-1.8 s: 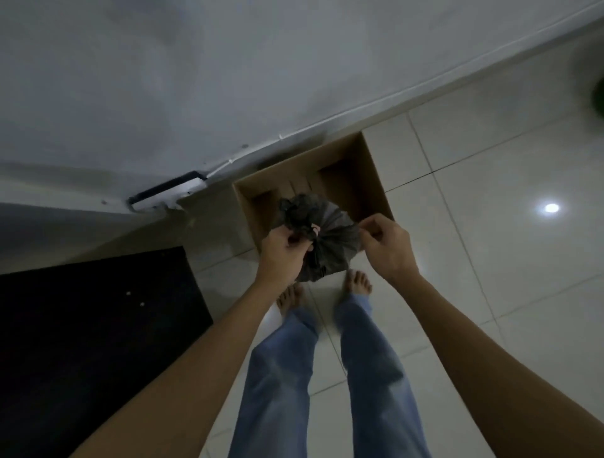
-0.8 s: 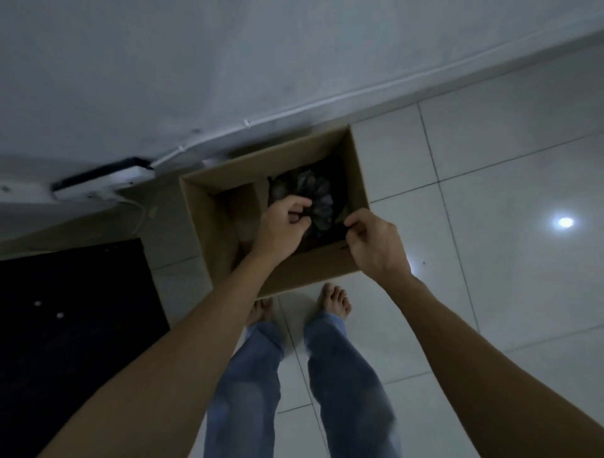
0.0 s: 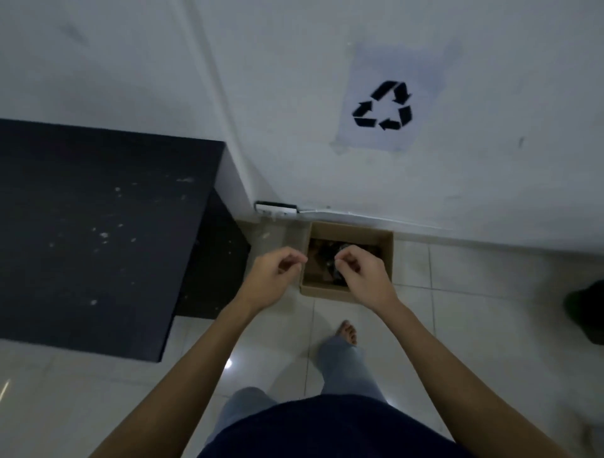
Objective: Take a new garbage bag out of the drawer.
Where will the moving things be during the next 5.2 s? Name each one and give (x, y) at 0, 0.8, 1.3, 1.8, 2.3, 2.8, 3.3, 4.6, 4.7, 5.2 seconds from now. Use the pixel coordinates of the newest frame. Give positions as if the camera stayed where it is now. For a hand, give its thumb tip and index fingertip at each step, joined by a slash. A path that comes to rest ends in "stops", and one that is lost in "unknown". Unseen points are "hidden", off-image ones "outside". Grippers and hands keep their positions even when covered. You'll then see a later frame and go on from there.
black desk drawer: hidden hidden hidden hidden (88, 324) (94, 322) (77, 345) (67, 405) stops
empty black garbage bag: hidden hidden hidden hidden hidden hidden hidden (58, 387) (74, 371) (69, 384)
left hand: (299, 267)/(305, 261) outside outside outside (50, 346)/(52, 347) (49, 345)/(52, 346) (17, 370)/(17, 375) (54, 391)/(64, 382) (75, 384)/(85, 363) (51, 398)/(78, 370)
right hand: (338, 262)/(335, 264) outside outside outside (99, 342)/(93, 345) (90, 319)/(97, 319) (81, 342)/(81, 345) (78, 381)/(89, 367) (82, 379)/(94, 364) (85, 379)/(104, 374)

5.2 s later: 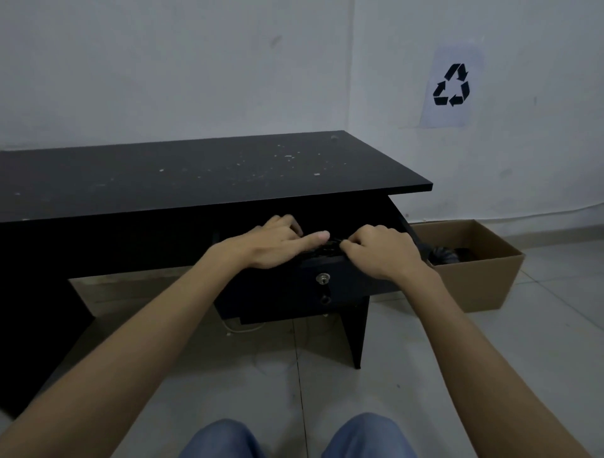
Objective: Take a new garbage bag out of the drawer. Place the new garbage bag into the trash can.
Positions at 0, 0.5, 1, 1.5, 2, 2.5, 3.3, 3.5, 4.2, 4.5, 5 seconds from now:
black desk drawer: (323, 285) (323, 285) (318, 286) (311, 271) (306, 244) (304, 217) hidden hidden hidden hidden hidden
empty black garbage bag: (323, 247) (298, 230) (238, 278) (257, 311) (265, 292) (272, 256) (208, 211) (124, 138) outside outside outside
left hand: (327, 234)/(306, 261) (315, 251)/(303, 258) (248, 294)/(220, 301) (240, 304)/(246, 295) (241, 300)/(256, 250) (251, 269)/(265, 224) (207, 219)/(203, 208) (141, 140)/(125, 137) outside outside outside
right hand: (342, 238)/(349, 252) (323, 218)/(310, 212) (312, 272)/(315, 258) (303, 253)/(309, 239) (304, 258)/(309, 237) (308, 252)/(310, 210) (309, 217)/(302, 218) (254, 125)/(244, 128) outside outside outside

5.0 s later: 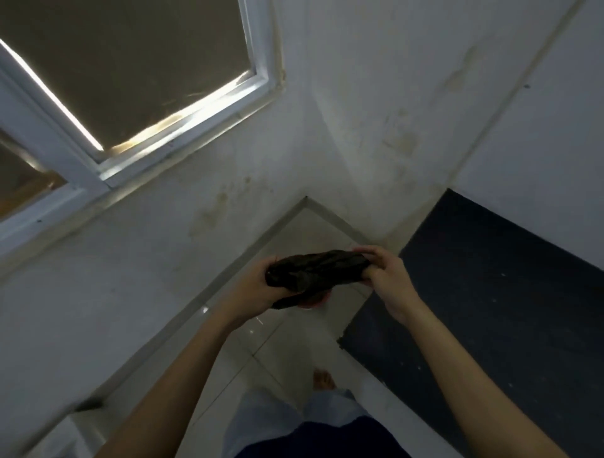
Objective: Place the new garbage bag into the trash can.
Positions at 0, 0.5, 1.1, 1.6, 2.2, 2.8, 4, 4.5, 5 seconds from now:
empty black garbage bag: (314, 274) (292, 191) (266, 180) (271, 192) (263, 193) (279, 195) (274, 184) (275, 207) (293, 248)
left hand: (302, 285)/(290, 281) (286, 186)/(289, 183) (262, 168)/(261, 171) (265, 176)/(268, 163) (250, 174)/(260, 155) (281, 168)/(299, 168) (270, 162)/(284, 157) (255, 177)/(268, 178) (269, 231)/(284, 220)
right hand: (362, 272)/(352, 255) (301, 171)/(341, 150) (300, 187)/(298, 181) (297, 202)/(311, 193) (329, 204)/(327, 202) (325, 199)/(343, 183) (297, 181)/(323, 155) (317, 206)/(317, 206) (332, 261)/(334, 263)

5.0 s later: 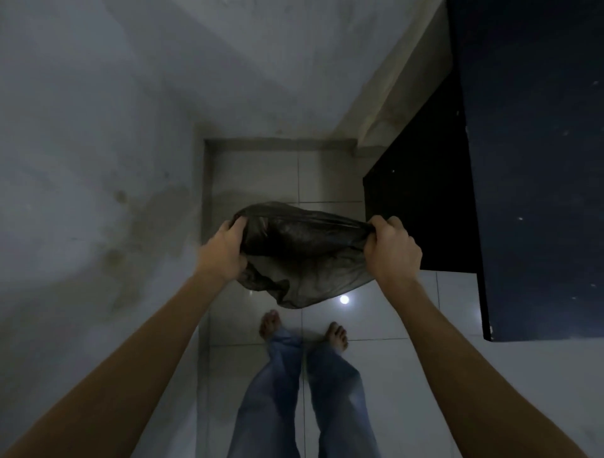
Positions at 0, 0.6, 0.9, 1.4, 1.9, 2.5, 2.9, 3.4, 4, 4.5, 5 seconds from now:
empty black garbage bag: (302, 253) (320, 253) (302, 253) (300, 237) (297, 234) (303, 240) (305, 245) (303, 244) (303, 257) stops
left hand: (242, 256)/(245, 219) (271, 255)/(271, 216) (264, 252)/(266, 216) (272, 229)/(269, 205) (268, 226)/(275, 216) (268, 229)/(274, 226) (268, 257)/(277, 242) (269, 251)/(266, 233) (291, 276)/(292, 272) (290, 291)/(295, 288) (302, 260)/(306, 258)
right hand: (375, 232)/(375, 229) (372, 224)/(374, 220) (344, 224)/(345, 221) (338, 210)/(339, 208) (338, 213)/(341, 207) (341, 232)/(334, 219) (340, 250)/(341, 223) (334, 251)/(334, 236) (313, 274)/(312, 272) (325, 287)/(318, 284) (312, 258)/(305, 254)

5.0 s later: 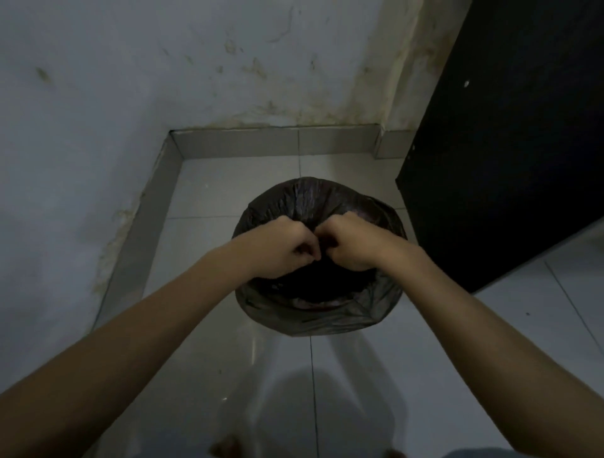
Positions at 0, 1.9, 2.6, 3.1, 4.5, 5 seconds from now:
left hand: (309, 258)/(318, 258) (293, 277)/(287, 274) (277, 215)/(287, 202) (287, 222)/(284, 184) (239, 252)/(258, 253) (261, 309)/(264, 299)
right hand: (331, 253)/(313, 251) (327, 287)/(330, 286) (307, 269)/(308, 272) (341, 204)/(354, 192) (389, 248)/(371, 256) (378, 307)/(373, 293)

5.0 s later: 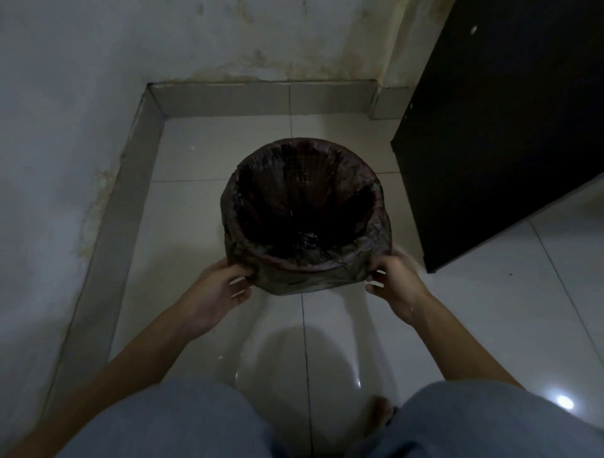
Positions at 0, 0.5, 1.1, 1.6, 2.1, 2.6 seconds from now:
empty black garbage bag: (305, 215) (306, 213) (305, 216) (307, 215) (313, 153) (311, 126)
red plastic trash can: (304, 213) (304, 213) (305, 213) (306, 212) (312, 147) (309, 120)
left hand: (252, 273)/(255, 262) (237, 256)/(228, 243) (251, 196)/(249, 188) (240, 183)/(252, 151) (254, 121)/(265, 97) (258, 100)/(272, 73)
right hand: (369, 269)/(365, 256) (381, 262)/(388, 246) (359, 180)/(359, 185) (366, 186)/(353, 155) (367, 125)/(349, 97) (358, 99)/(343, 73)

